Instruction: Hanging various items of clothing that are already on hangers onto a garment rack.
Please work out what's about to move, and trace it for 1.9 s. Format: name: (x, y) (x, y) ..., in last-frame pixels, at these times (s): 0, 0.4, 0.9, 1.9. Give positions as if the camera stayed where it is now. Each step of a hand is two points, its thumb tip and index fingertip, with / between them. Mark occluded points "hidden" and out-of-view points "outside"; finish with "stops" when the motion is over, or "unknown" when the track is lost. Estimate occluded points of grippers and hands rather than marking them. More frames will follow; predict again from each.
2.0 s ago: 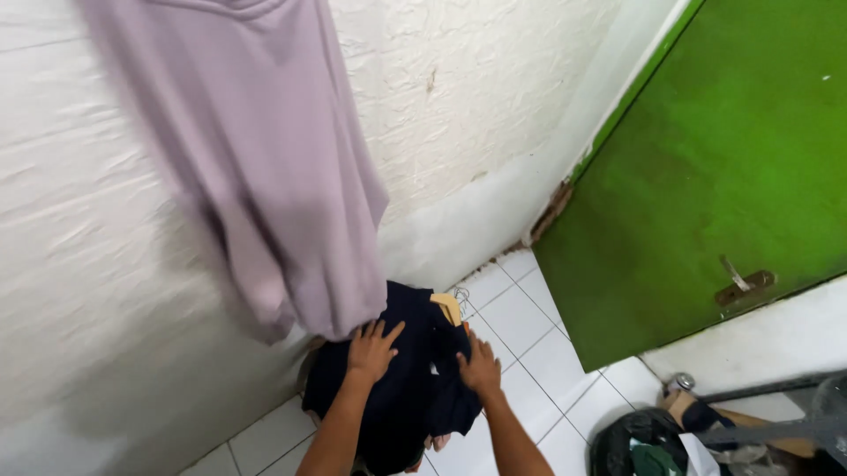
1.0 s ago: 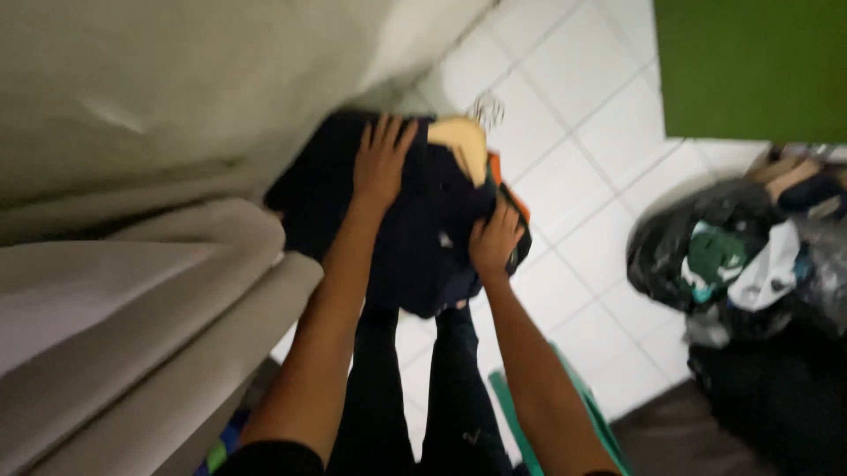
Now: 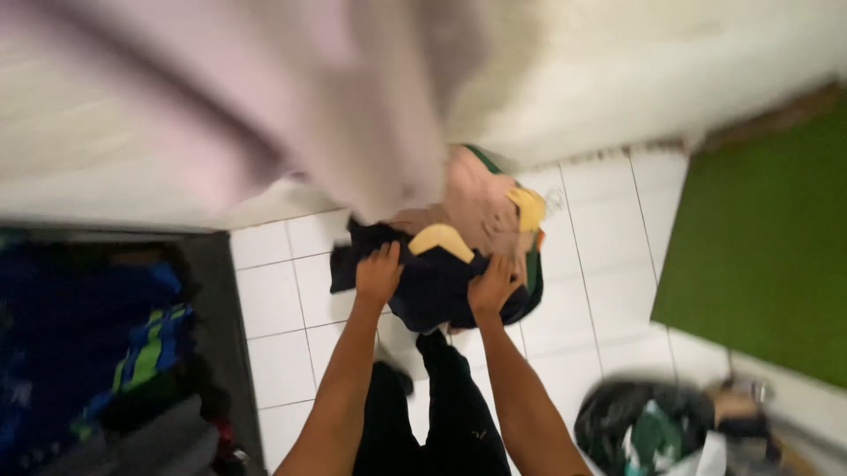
navy polo shirt on wooden hanger: (430, 286) (334, 343) outside outside
left hand: (403, 267)/(395, 245) (293, 357)/(267, 345) outside unknown
right hand: (479, 274)/(488, 256) (373, 308)/(368, 289) (236, 439)/(205, 438) unknown

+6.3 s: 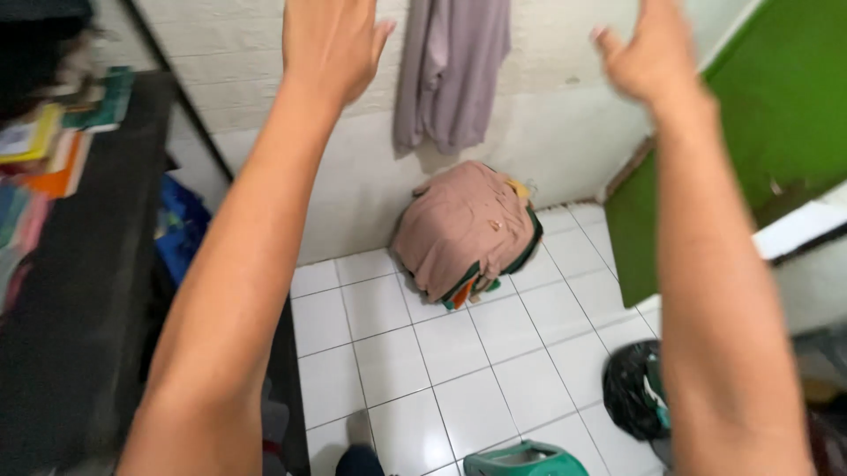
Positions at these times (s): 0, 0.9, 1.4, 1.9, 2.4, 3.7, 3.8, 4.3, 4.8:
pink polo shirt on wooden hanger: (463, 227) (463, 227) (463, 227) (463, 227) (477, 234) (491, 264) (499, 281) (593, 408) outside
right hand: (604, 37)/outside (500, 230)/(522, 210) (485, 234)/(506, 223) (495, 233)/(514, 228) (521, 231)/(532, 225) (540, 272)/(546, 274) (550, 294)/(554, 296) (631, 446)/(640, 457) outside

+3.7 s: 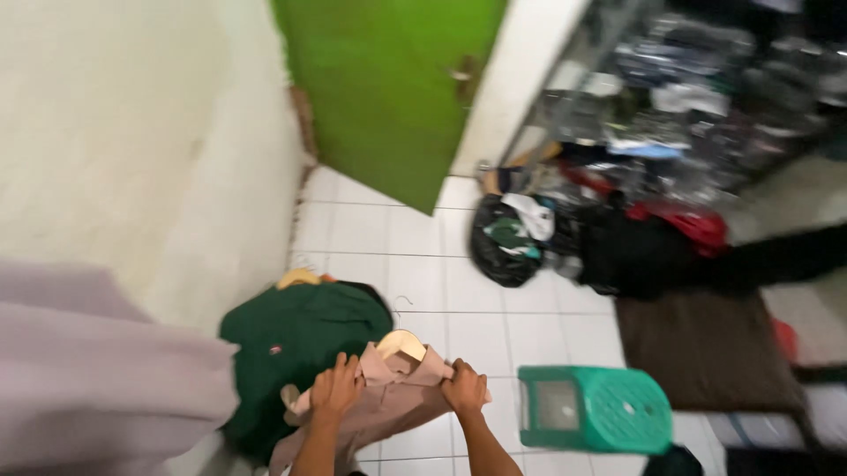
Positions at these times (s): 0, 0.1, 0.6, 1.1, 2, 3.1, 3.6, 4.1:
pink polo shirt on wooden hanger: (386, 403) (415, 406) (616, 410) outside hidden hidden hidden hidden
left hand: (361, 376)/(354, 360) (394, 374)/(386, 358) (608, 371)/(606, 357) outside unknown
right hand: (450, 378)/(452, 368) (482, 381)/(484, 376) (703, 438)/(717, 439) outside unknown

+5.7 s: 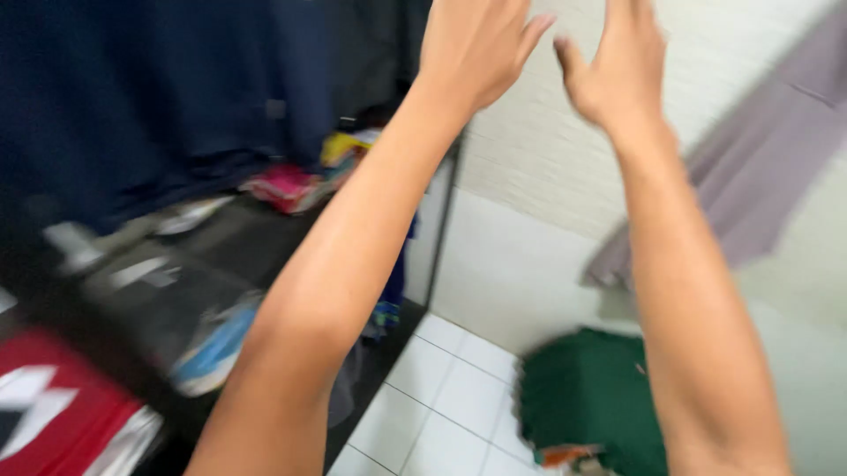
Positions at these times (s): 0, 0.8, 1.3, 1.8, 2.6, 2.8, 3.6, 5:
dark green polo shirt on wooden hanger: (593, 397) (593, 397) (593, 397) (593, 397) (604, 433) (604, 425) (638, 455) outside
right hand: (563, 35)/outside (652, 392)/(692, 386) (664, 427)/(703, 437) (655, 443)/(689, 455) (684, 466)/(704, 470) (688, 458)/(706, 466) outside unknown

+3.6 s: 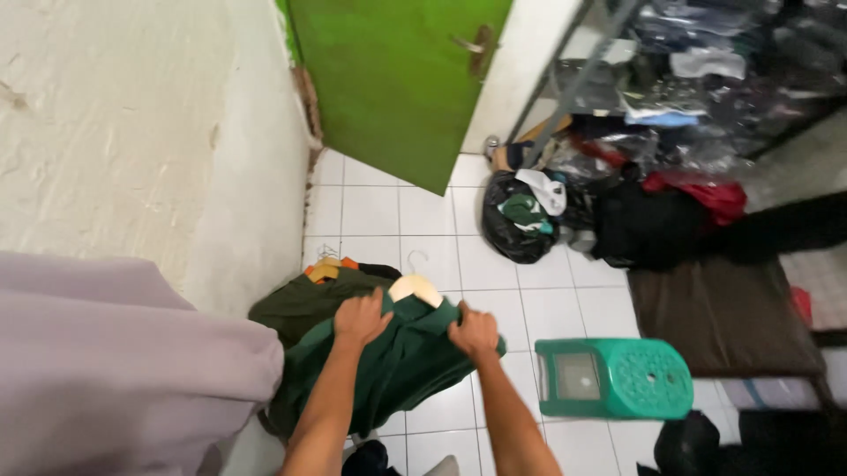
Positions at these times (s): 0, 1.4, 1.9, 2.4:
dark green polo shirt on wooden hanger: (397, 357) outside outside hidden
left hand: (391, 315)/(376, 291) outside outside unknown
right hand: (454, 321)/(460, 309) outside unknown

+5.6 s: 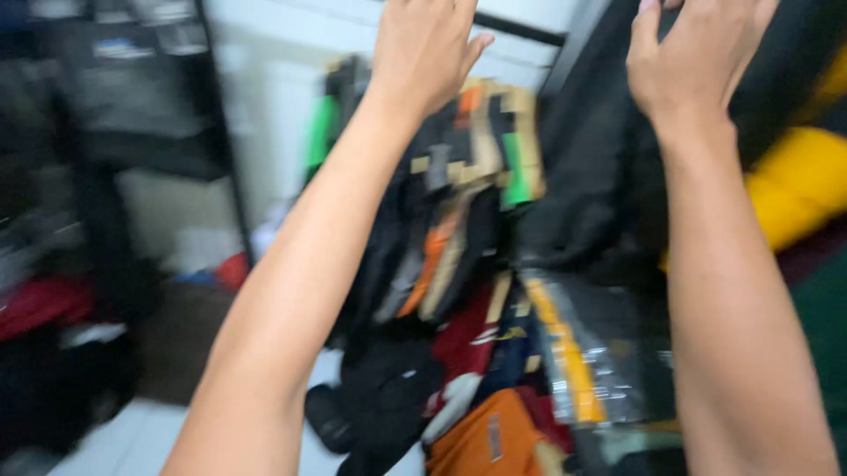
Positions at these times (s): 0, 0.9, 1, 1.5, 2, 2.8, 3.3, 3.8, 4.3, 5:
left hand: (495, 37)/(466, 5) outside outside outside outside unknown
right hand: (663, 16)/(677, 2) outside/(191, 464) outside outside outside outside outside outside outside outside

